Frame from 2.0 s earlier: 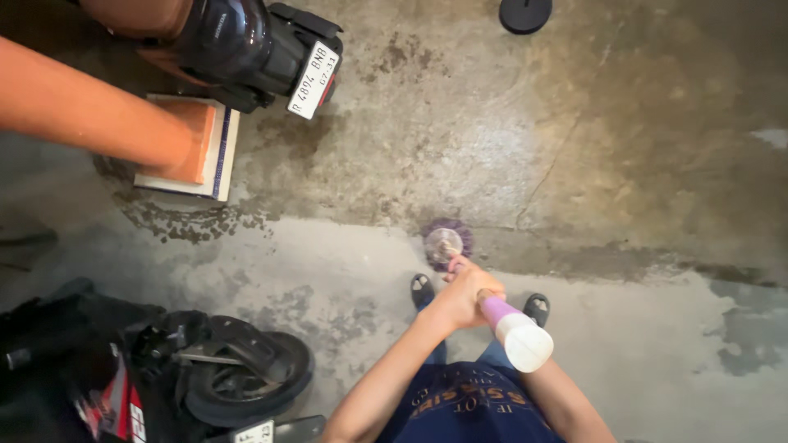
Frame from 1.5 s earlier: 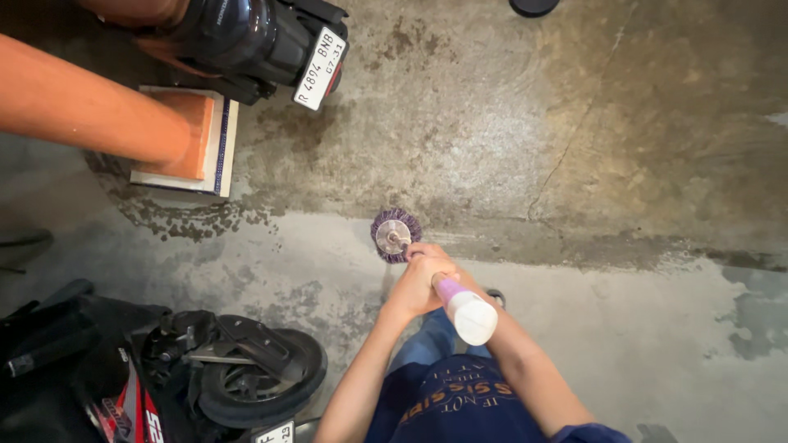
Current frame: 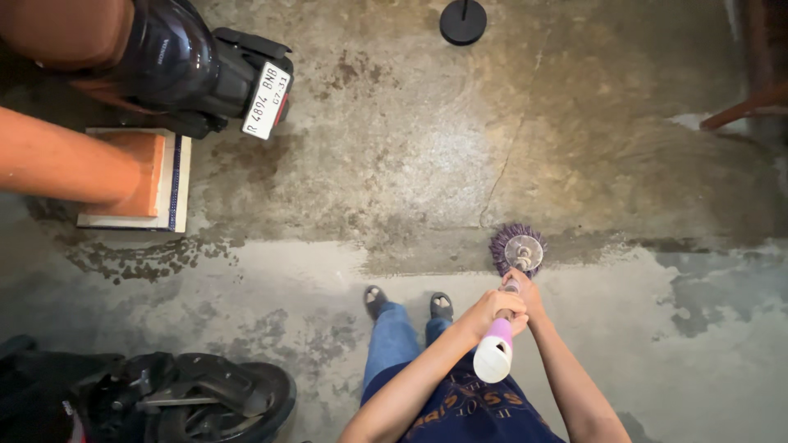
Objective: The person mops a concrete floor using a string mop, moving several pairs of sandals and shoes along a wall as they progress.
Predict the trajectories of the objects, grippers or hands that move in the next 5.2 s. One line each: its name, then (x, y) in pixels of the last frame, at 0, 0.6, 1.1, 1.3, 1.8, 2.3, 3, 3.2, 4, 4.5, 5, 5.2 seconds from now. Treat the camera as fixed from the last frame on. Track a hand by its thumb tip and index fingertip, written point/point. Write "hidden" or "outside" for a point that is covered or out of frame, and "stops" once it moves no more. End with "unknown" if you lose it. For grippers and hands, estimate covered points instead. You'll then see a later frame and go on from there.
purple string mop with pink and white handle: (512, 285) (393, 263) (258, 251) (225, 249) (232, 259) (337, 267) (380, 279) (368, 274) (173, 244) (126, 256) (163, 261) (204, 271)
left hand: (523, 320)/(509, 319) (378, 290)/(371, 294) (241, 277)/(233, 279) (222, 276)/(214, 275) (225, 282)/(215, 284) (311, 294)/(307, 290) (358, 311)/(348, 309) (343, 309)/(334, 309) (146, 282)/(137, 277) (116, 282)/(108, 279) (110, 286)/(99, 286) (148, 293)/(142, 291)
right hand: (497, 286)/(503, 280) (395, 263)/(399, 260) (290, 263)/(290, 259) (255, 255)/(250, 254) (254, 274)/(258, 271) (347, 273)/(350, 266) (389, 280)/(391, 274) (379, 275)/(381, 272) (209, 261)/(210, 259) (151, 261)/(153, 263) (195, 271)/(202, 265) (234, 278)/(240, 270)

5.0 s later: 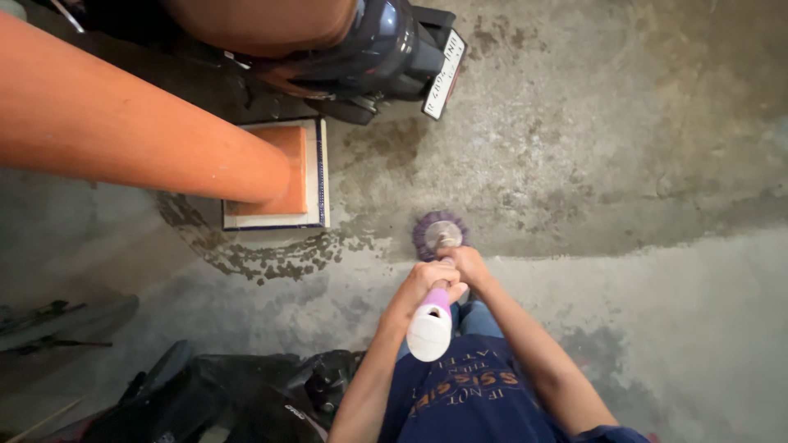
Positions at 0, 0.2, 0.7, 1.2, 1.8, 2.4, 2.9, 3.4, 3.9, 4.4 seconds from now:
purple string mop with pink and white handle: (446, 261) (496, 268) (563, 266) (519, 255) (341, 246) (328, 252) (450, 254) (557, 262) (532, 272) (420, 273)
left hand: (463, 291)/(447, 292) (504, 296)/(497, 295) (571, 303)/(562, 301) (536, 288)/(526, 291) (365, 271)/(350, 270) (358, 277)/(346, 277) (467, 281)/(455, 279) (574, 289)/(569, 287) (549, 301)/(539, 305) (439, 307)/(432, 308)
right hand: (439, 269)/(442, 263) (485, 274)/(488, 265) (548, 270)/(551, 264) (509, 259)/(510, 256) (359, 262)/(357, 262) (358, 261)/(353, 256) (443, 262)/(443, 258) (538, 267)/(543, 262) (515, 275)/(517, 273) (407, 290)/(405, 282)

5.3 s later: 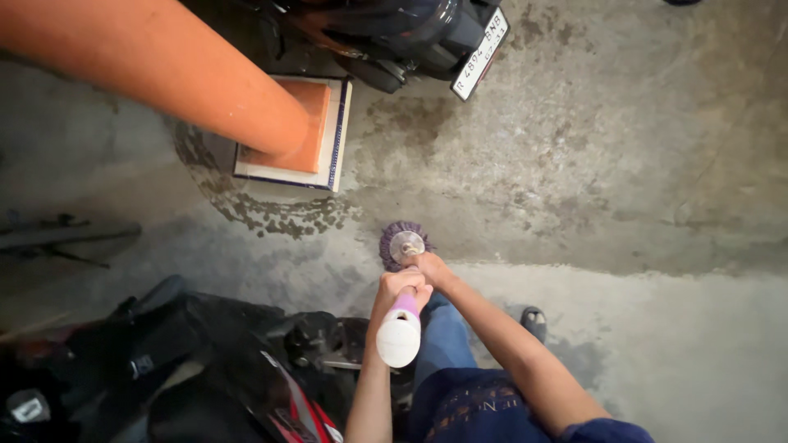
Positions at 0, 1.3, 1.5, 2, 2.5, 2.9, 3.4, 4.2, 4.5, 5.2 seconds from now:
purple string mop with pink and white handle: (409, 265) (586, 313) (545, 312) (405, 305) (424, 312) (553, 336) (735, 371) (651, 359) (587, 343) (616, 335)
left hand: (430, 287)/(415, 292) (642, 363)/(627, 365) (590, 366)/(582, 365) (453, 342)/(441, 348) (450, 349)/(439, 355) (593, 388)/(584, 390) (781, 429)/(774, 433) (735, 441)/(723, 442) (672, 409)/(662, 408) (731, 405)/(707, 405)
right hand: (406, 279)/(406, 272) (554, 307)/(551, 300) (524, 296)/(518, 289) (398, 310)/(394, 302) (410, 313)/(411, 304) (519, 327)/(525, 320) (684, 354)/(688, 347) (589, 335)/(599, 333) (534, 320)/(534, 304) (567, 331)/(563, 323)

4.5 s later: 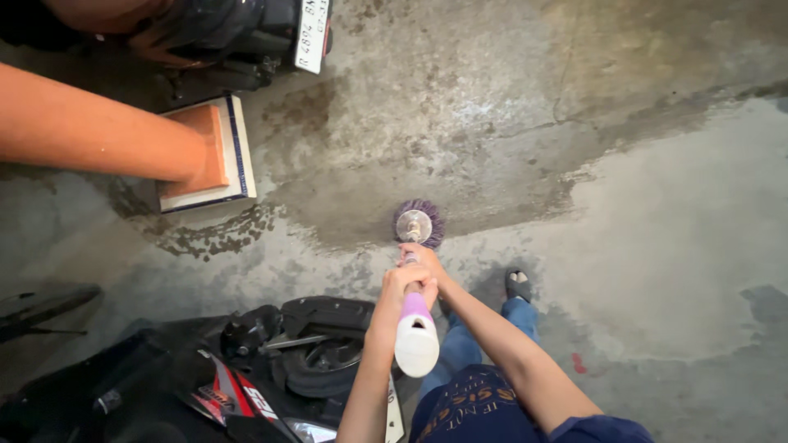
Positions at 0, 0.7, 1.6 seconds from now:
purple string mop with pink and white handle: (411, 257) (435, 242) (685, 201)
left hand: (434, 282)/(424, 283) (482, 261)/(464, 268) (739, 228)/(730, 226)
right hand: (399, 257)/(395, 243) (429, 258)/(426, 252) (645, 210)/(649, 206)

